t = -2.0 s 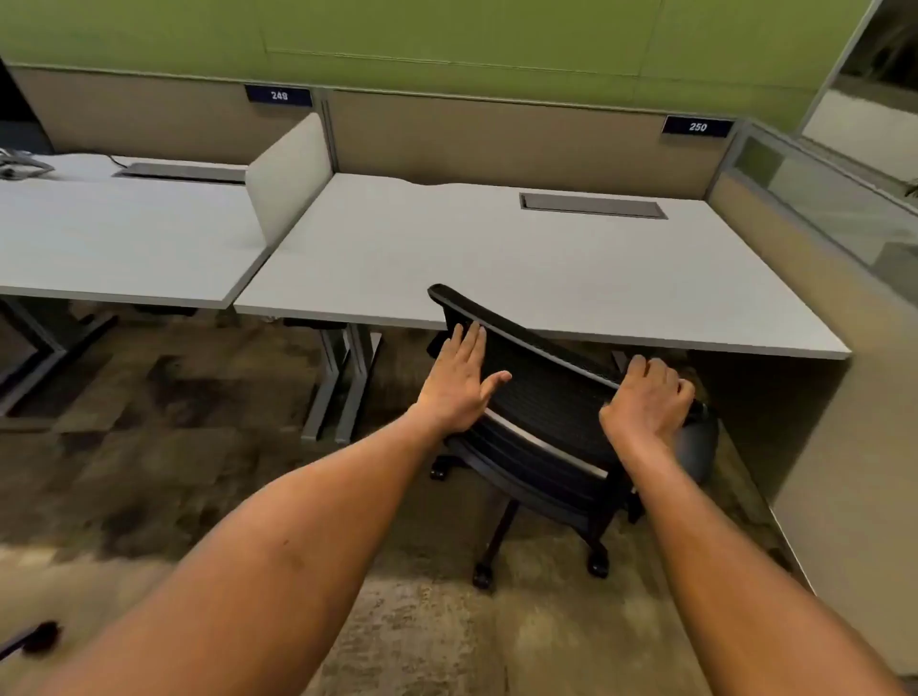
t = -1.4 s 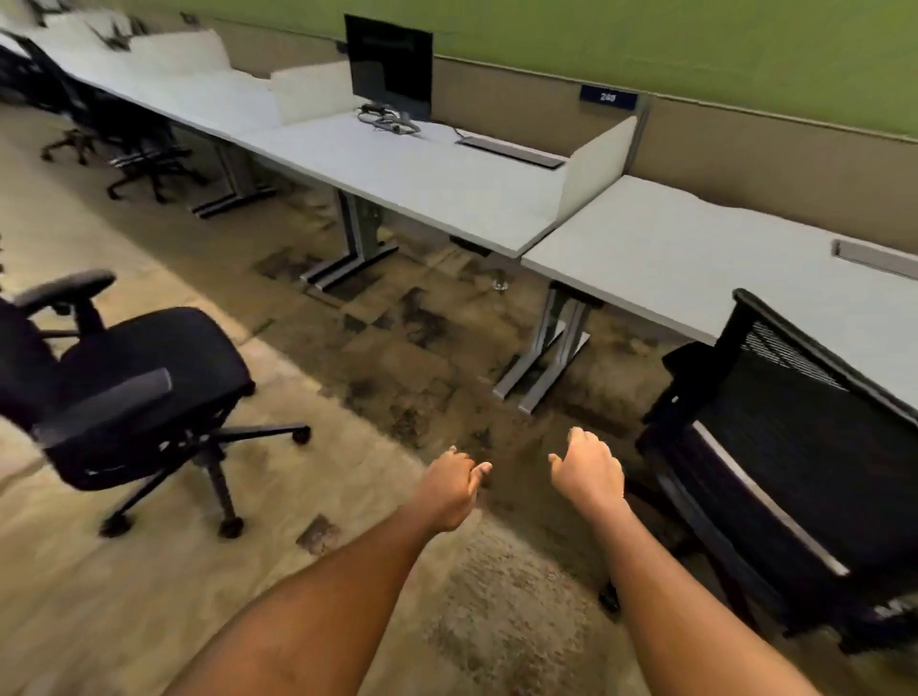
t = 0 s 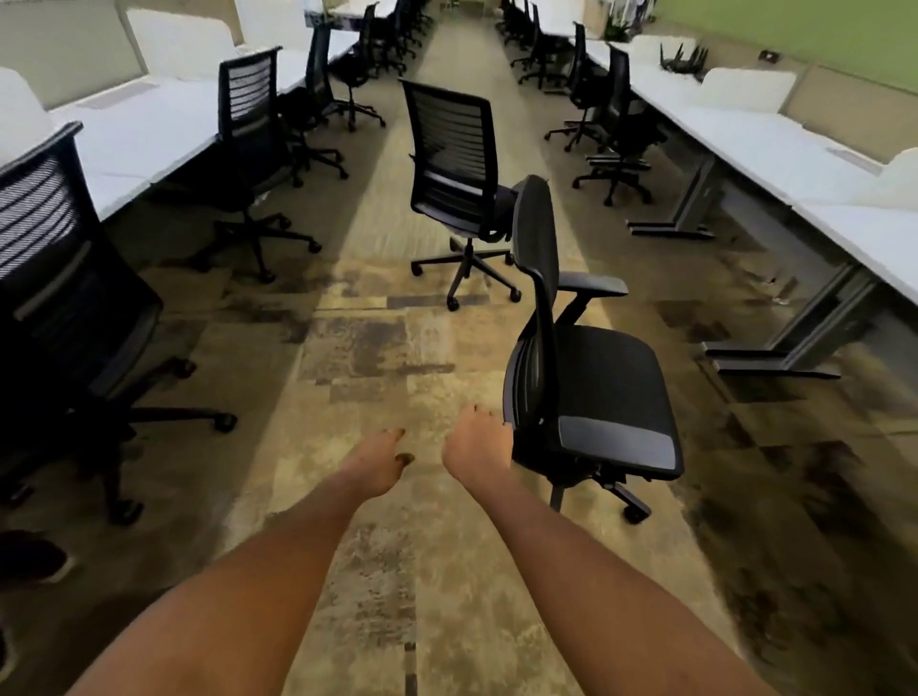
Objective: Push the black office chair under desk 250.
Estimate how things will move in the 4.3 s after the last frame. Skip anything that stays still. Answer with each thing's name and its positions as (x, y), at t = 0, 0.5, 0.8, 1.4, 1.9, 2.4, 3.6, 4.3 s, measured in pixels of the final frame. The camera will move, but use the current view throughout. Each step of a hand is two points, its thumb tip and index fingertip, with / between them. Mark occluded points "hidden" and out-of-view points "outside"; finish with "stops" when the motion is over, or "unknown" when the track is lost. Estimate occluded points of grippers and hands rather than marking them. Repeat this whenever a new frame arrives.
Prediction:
black mesh-back office chair: (574, 387) (574, 387) (574, 387) (566, 369) (557, 366) (564, 359) (759, 362) (844, 347)
left hand: (409, 454)/(397, 428) (375, 326)/(383, 310) (400, 285)/(410, 269) (479, 216)/(489, 202) (510, 214)/(544, 200) (544, 210)/(576, 220) (797, 262)/(793, 265) (903, 267)/(911, 262)
right hand: (458, 436)/(468, 417) (411, 288)/(439, 281) (432, 240)/(463, 235) (496, 201)/(536, 196) (508, 226)/(544, 239) (551, 245)/(555, 255) (826, 308)/(831, 310) (909, 310)/outside

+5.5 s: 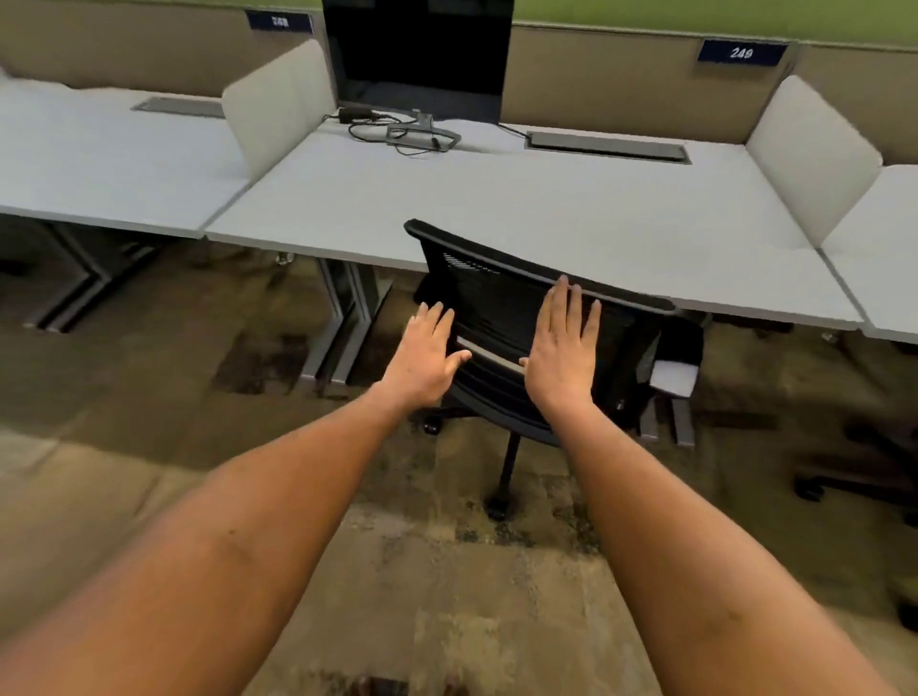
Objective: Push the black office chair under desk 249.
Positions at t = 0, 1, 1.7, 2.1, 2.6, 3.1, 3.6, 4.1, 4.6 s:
black mesh-back office chair: (524, 359) (456, 380) stops
left hand: (460, 360)/(442, 319) outside unknown
right hand: (519, 359)/(555, 292) outside outside unknown

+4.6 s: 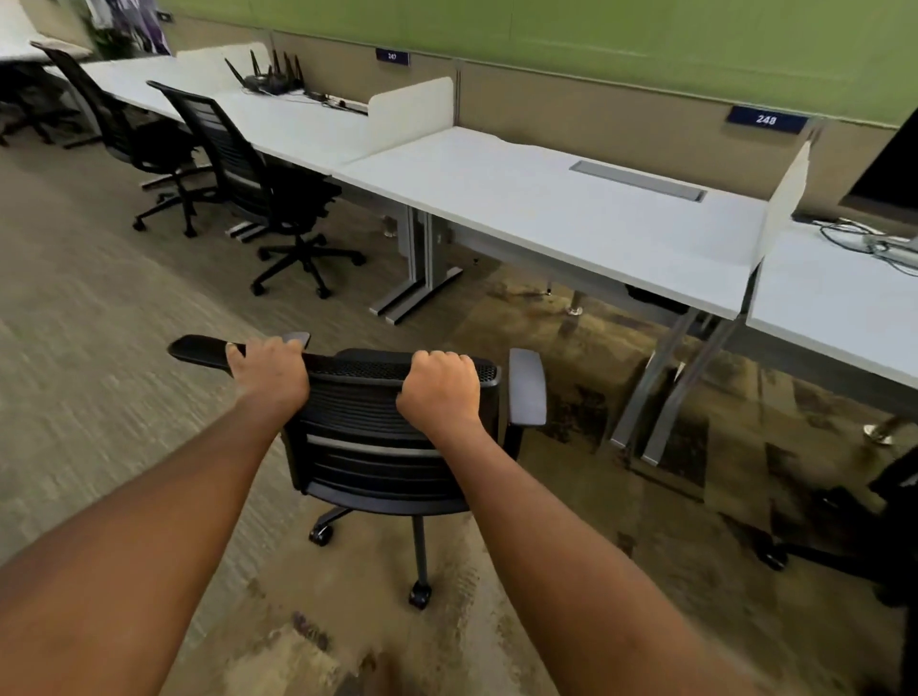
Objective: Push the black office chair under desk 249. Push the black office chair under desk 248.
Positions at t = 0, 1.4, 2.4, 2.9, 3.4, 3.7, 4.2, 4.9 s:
black mesh-back office chair: (387, 442) (477, 319) (479, 326) (479, 326) (479, 326) hidden hidden hidden
left hand: (291, 357)/(295, 348) (441, 232)/(441, 213) (535, 315)/(535, 307) (633, 455)/(622, 456) (876, 668)/(835, 653) outside outside unknown
right hand: (415, 376)/(423, 377) (525, 230)/(523, 225) (566, 323)/(598, 303) (661, 482)/(702, 477) outside outside outside unknown

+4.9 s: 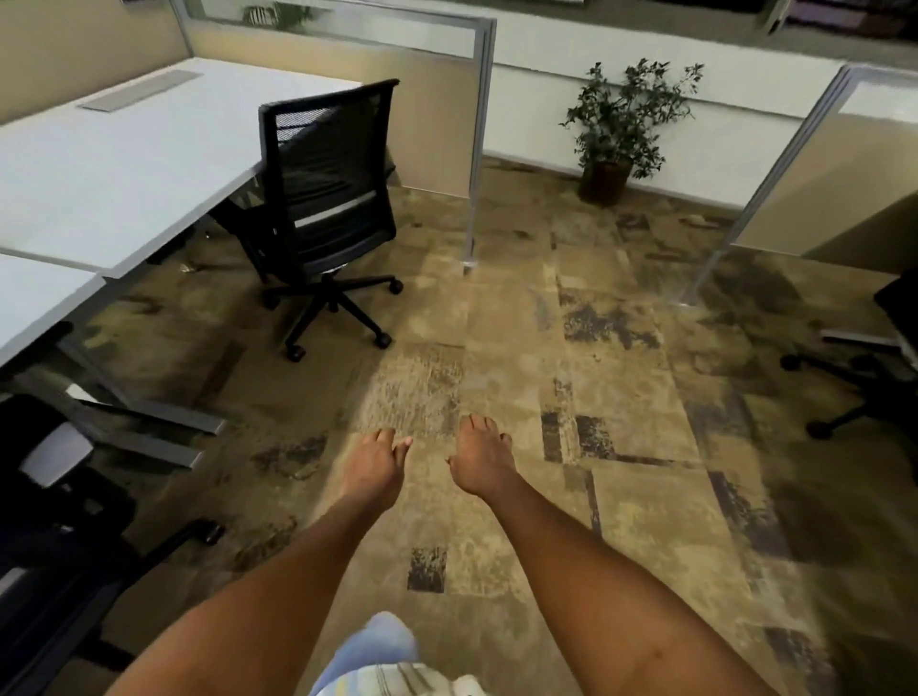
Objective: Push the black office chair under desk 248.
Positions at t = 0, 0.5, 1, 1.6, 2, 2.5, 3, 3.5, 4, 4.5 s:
black mesh-back office chair: (323, 212) (323, 212) (323, 212) (323, 212) (328, 216) (347, 218) (367, 214) (354, 202) (328, 187) (310, 179)
left hand: (405, 439)/(393, 440) (418, 292)/(408, 301) (403, 217)/(392, 234) (343, 97)/(327, 109) (339, 79)/(318, 107) (378, 98)/(350, 118) (397, 96)/(375, 115) (375, 87)/(356, 108) (339, 80)/(318, 105) (313, 80)/(289, 102)
right hand: (449, 454)/(461, 424) (454, 312)/(466, 293) (444, 228)/(448, 215) (396, 131)/(396, 113) (373, 107)/(368, 81) (391, 110)/(383, 99) (402, 96)/(400, 99) (379, 87)/(374, 94) (344, 84)/(337, 90) (323, 84)/(315, 87)

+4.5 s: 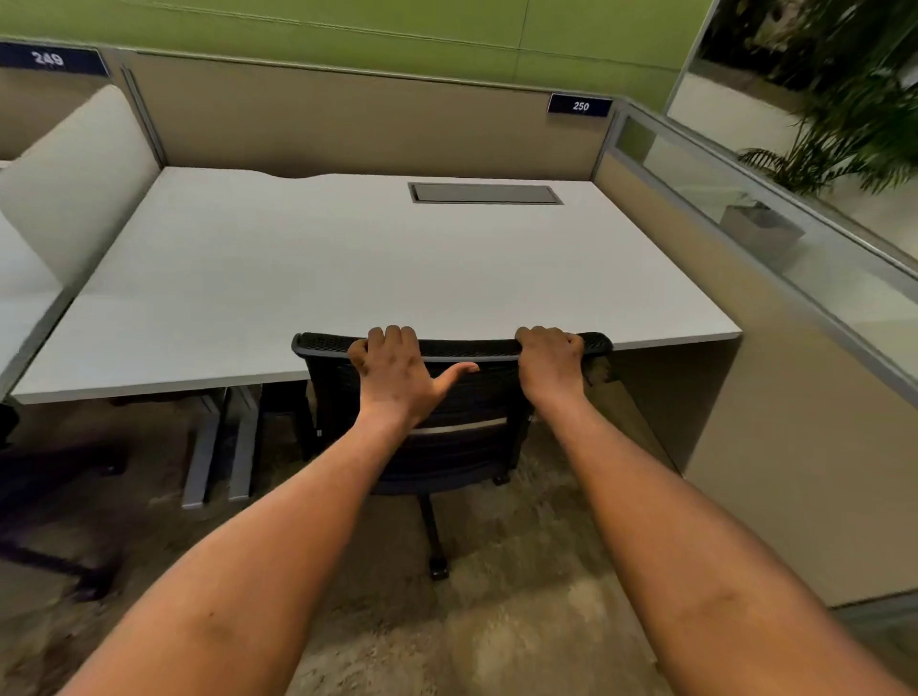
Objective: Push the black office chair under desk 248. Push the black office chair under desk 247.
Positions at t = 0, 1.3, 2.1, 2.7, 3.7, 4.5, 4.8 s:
black mesh-back office chair: (448, 425) (440, 420) (454, 411) (448, 412) outside stops
left hand: (473, 359)/(404, 361) (431, 360)/(396, 336) (445, 345)/(410, 323) (423, 404)/(390, 353) outside unknown
right hand: (538, 354)/(524, 347) (550, 359)/(536, 345) (562, 342)/(546, 330) (511, 393)/(539, 339) outside unknown

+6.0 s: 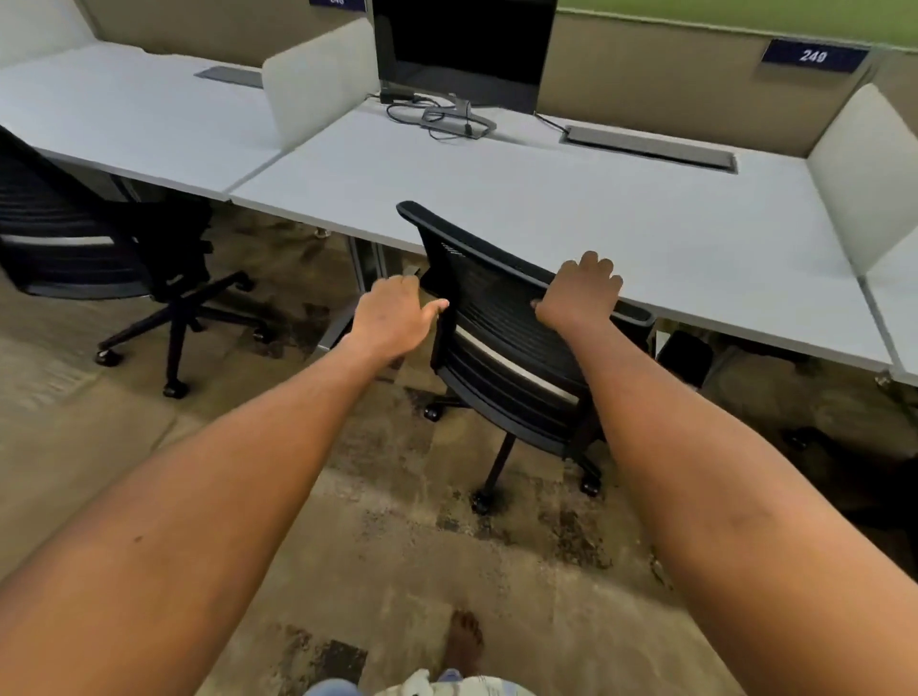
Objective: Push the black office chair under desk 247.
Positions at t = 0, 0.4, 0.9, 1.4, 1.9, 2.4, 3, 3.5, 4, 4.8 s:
black mesh-back office chair: (519, 359) (523, 370) (518, 400) (510, 397) (500, 378) (489, 355) (492, 339) (495, 334) (524, 322) (524, 322)
left hand: (449, 300)/(416, 295) (487, 306)/(465, 248) (435, 326)/(419, 289) (431, 309)/(392, 293) (454, 281)/(415, 265) (453, 253)/(415, 243) (455, 228)/(418, 226) (449, 231)/(414, 218) (302, 324)/(289, 307) outside
right hand: (540, 300)/(571, 274) (543, 323)/(557, 314) (511, 367)/(533, 349) (505, 342)/(528, 336) (518, 310)/(540, 303) (509, 281)/(530, 273) (518, 253)/(530, 251) (536, 250)/(536, 240) (334, 304)/(350, 287) outside/(23, 365)

